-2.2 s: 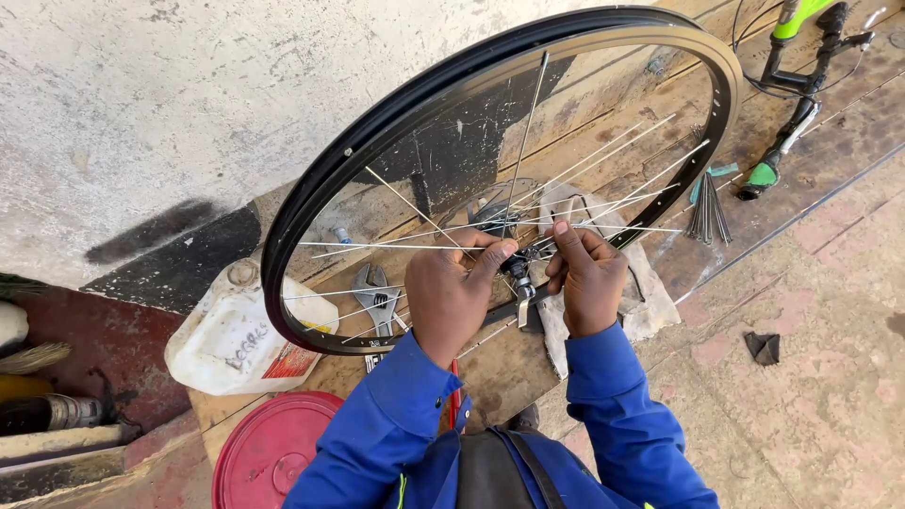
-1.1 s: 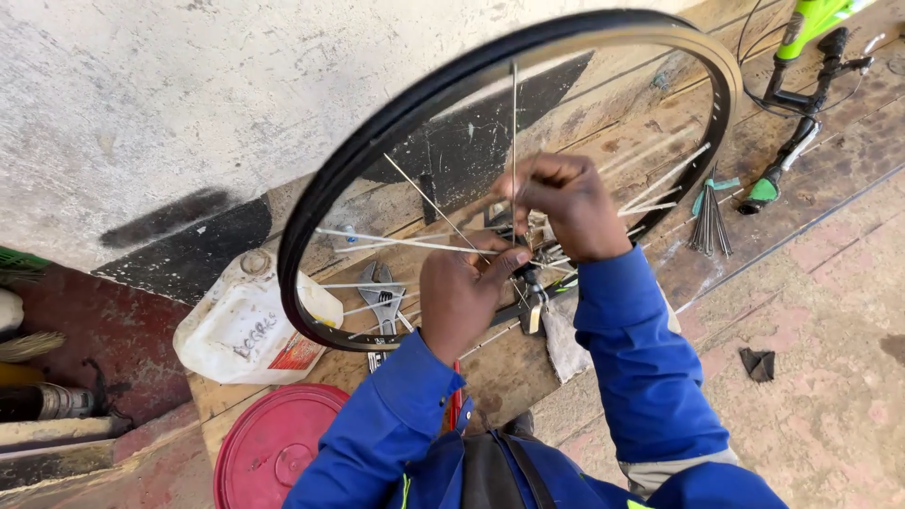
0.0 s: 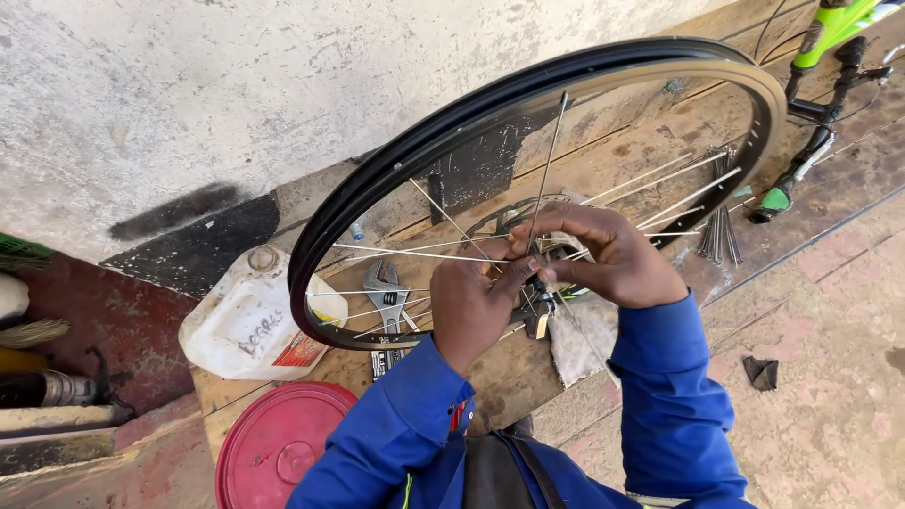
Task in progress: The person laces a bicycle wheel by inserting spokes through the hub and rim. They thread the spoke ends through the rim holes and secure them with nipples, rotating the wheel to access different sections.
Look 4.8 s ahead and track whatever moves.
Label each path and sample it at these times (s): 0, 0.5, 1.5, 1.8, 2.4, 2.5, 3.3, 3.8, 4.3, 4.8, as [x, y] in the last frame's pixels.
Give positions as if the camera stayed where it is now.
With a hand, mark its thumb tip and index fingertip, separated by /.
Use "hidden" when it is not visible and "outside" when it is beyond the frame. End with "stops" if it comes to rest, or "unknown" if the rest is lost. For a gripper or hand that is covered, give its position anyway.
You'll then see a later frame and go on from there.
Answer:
black bicycle wheel with hub and spokes: [532, 240] [542, 243] [548, 247] [540, 249] [538, 255] [541, 253] [531, 234] [515, 227] stops
left hand: [531, 255]/[522, 262] [547, 268]/[536, 274] [552, 262]/[541, 272] [545, 260]/[536, 275] [542, 264]/[535, 269] [543, 262]/[536, 266] [532, 238]/[523, 242] [521, 228]/[511, 233] [515, 229]/[505, 239] [516, 226]/[504, 238]
right hand: [535, 271]/[510, 239] [503, 230]/[500, 219] [511, 212]/[506, 212] [508, 209]/[502, 224] [492, 206]/[502, 200] [494, 212]/[507, 202] [590, 189]/[575, 175] [542, 246]/[532, 236] [537, 250]/[535, 253] [545, 247]/[547, 250]

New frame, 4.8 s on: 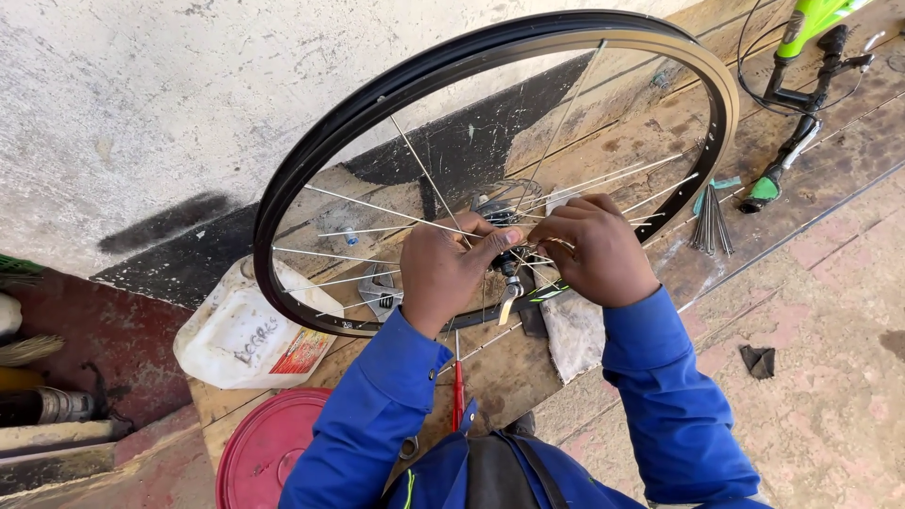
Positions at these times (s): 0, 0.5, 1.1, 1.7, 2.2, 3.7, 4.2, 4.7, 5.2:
right hand: [538, 245]/[541, 247] [536, 251]/[533, 249] [524, 253]/[526, 250] [536, 259]/[525, 251] [535, 250]/[519, 246] [538, 253]/[516, 240] [520, 260]/[513, 245] [525, 253]/[516, 245] [528, 241]/[519, 245]

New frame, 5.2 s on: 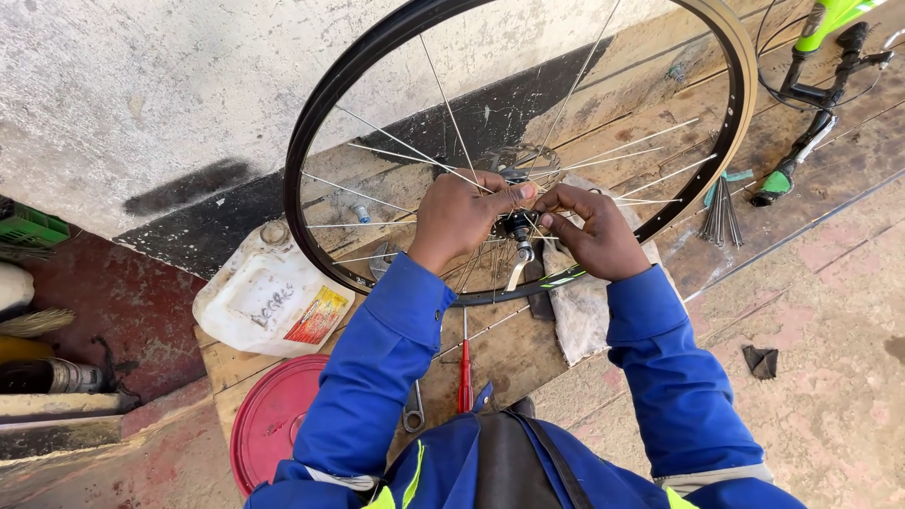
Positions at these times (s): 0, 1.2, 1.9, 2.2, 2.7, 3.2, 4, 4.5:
black bicycle wheel with hub and spokes: [516, 195] [521, 194] [530, 194] [526, 191] [522, 215] [547, 242] [541, 257] [539, 263]
left hand: [528, 182]/[513, 211] [533, 181]/[515, 207] [537, 190]/[530, 211] [533, 189]/[524, 209] [526, 202]/[519, 221] [548, 242]/[548, 246] [558, 278]/[551, 273] [558, 270]/[547, 269]
right hand: [545, 213]/[535, 216] [541, 221]/[535, 218] [552, 220]/[547, 216] [548, 219]/[543, 215] [545, 235]/[550, 232] [561, 261]/[562, 259] [572, 277]/[560, 270] [588, 287]/[556, 282]

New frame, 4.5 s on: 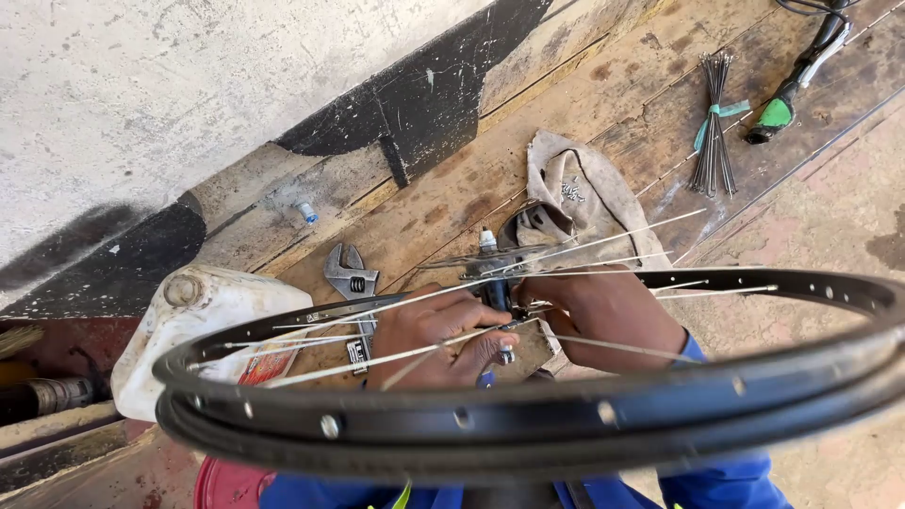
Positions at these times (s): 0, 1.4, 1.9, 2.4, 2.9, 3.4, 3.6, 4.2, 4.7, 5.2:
black bicycle wheel with hub and spokes: [501, 300] [472, 199] [478, 201] [479, 205] [481, 205] [487, 207] [490, 209] [493, 210] stops
left hand: [518, 335]/[507, 322] [471, 190]/[467, 220] [477, 193]/[477, 216] [479, 200]/[477, 222] [480, 200]/[477, 226] [485, 203]/[482, 226] [488, 202]/[487, 226] [493, 204]/[489, 228] stops
right hand: [561, 310]/[525, 305] [537, 229]/[526, 217] [517, 229]/[526, 221] [511, 231]/[529, 225] [514, 231]/[527, 227] [514, 236]/[529, 231] [518, 237]/[533, 233] [521, 238]/[534, 234] [519, 236]/[534, 238] [514, 236]/[531, 238]

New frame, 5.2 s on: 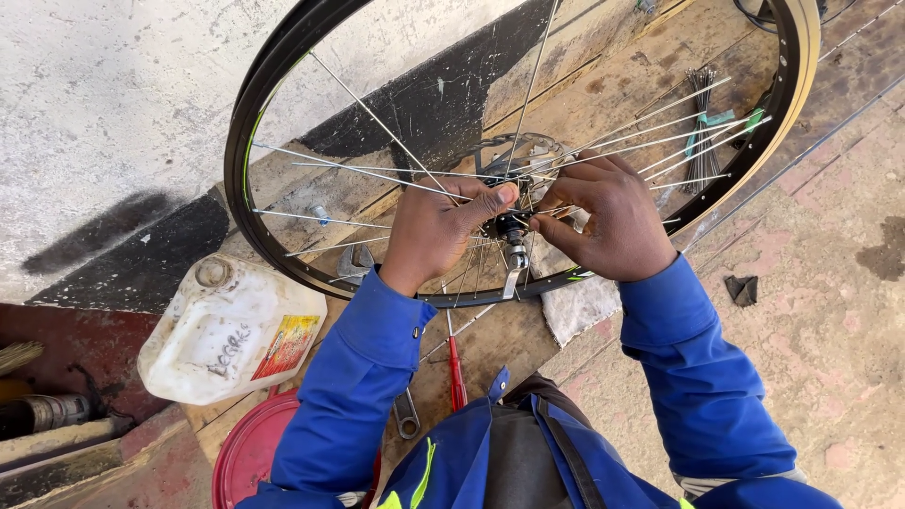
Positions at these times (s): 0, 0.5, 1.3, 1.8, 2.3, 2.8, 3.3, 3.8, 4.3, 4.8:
black bicycle wheel with hub and spokes: [509, 191] [509, 193] [517, 195] [495, 192] [499, 191] [506, 191] [507, 212] [530, 205] [540, 201] [541, 207]
left hand: [513, 182]/[507, 208] [515, 184]/[508, 211] [521, 184]/[513, 217] [505, 179]/[492, 203] [518, 184]/[507, 190] [537, 166]/[532, 167] [437, 274]/[451, 267] [446, 262]/[436, 230] [433, 216]/[429, 200] [439, 199]/[323, 153]
right hand: [527, 213]/[542, 215] [519, 214]/[544, 218] [503, 226]/[544, 223] [496, 232]/[496, 212] [483, 233]/[483, 214] [477, 228]/[477, 217] [508, 226]/[492, 220] [540, 220]/[523, 214] [558, 212]/[542, 210] [557, 223]/[542, 221]

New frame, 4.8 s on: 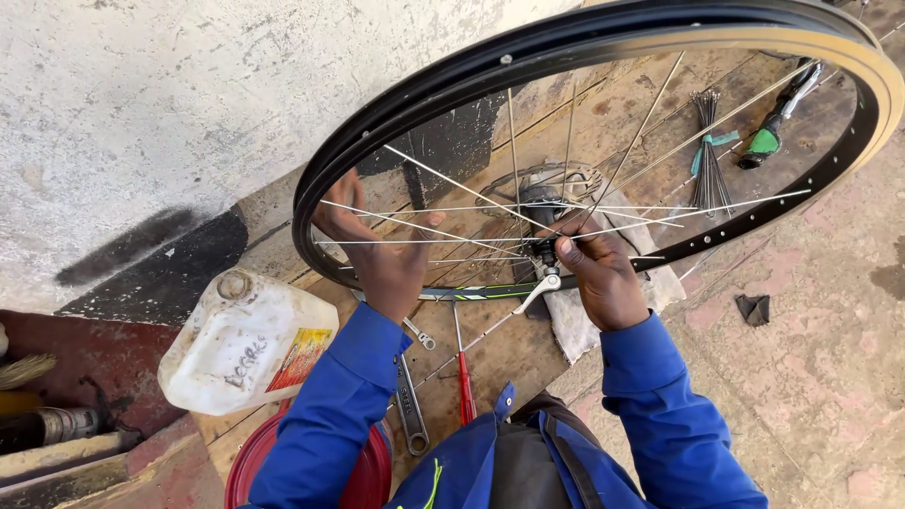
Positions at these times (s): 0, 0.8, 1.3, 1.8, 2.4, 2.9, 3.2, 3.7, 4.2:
black bicycle wheel with hub and spokes: [546, 223] [530, 228] [487, 240] [492, 233] [525, 200] [505, 215] stops
left hand: [447, 216]/[337, 172] [400, 199]/[416, 184] [493, 167]/[483, 144] [464, 138]/[474, 126] [437, 189]/[441, 162] [440, 246]/[449, 220] [467, 286]/[466, 246] [491, 274]/[485, 241] [527, 227]/[491, 192]
right hand: [561, 239]/[547, 237] [543, 247]/[525, 242] [506, 260]/[488, 256] [511, 249]/[492, 243] [526, 215]/[519, 210] [501, 232]/[497, 229] [501, 229]/[493, 229] [502, 239]/[489, 238] [491, 242]/[484, 239]

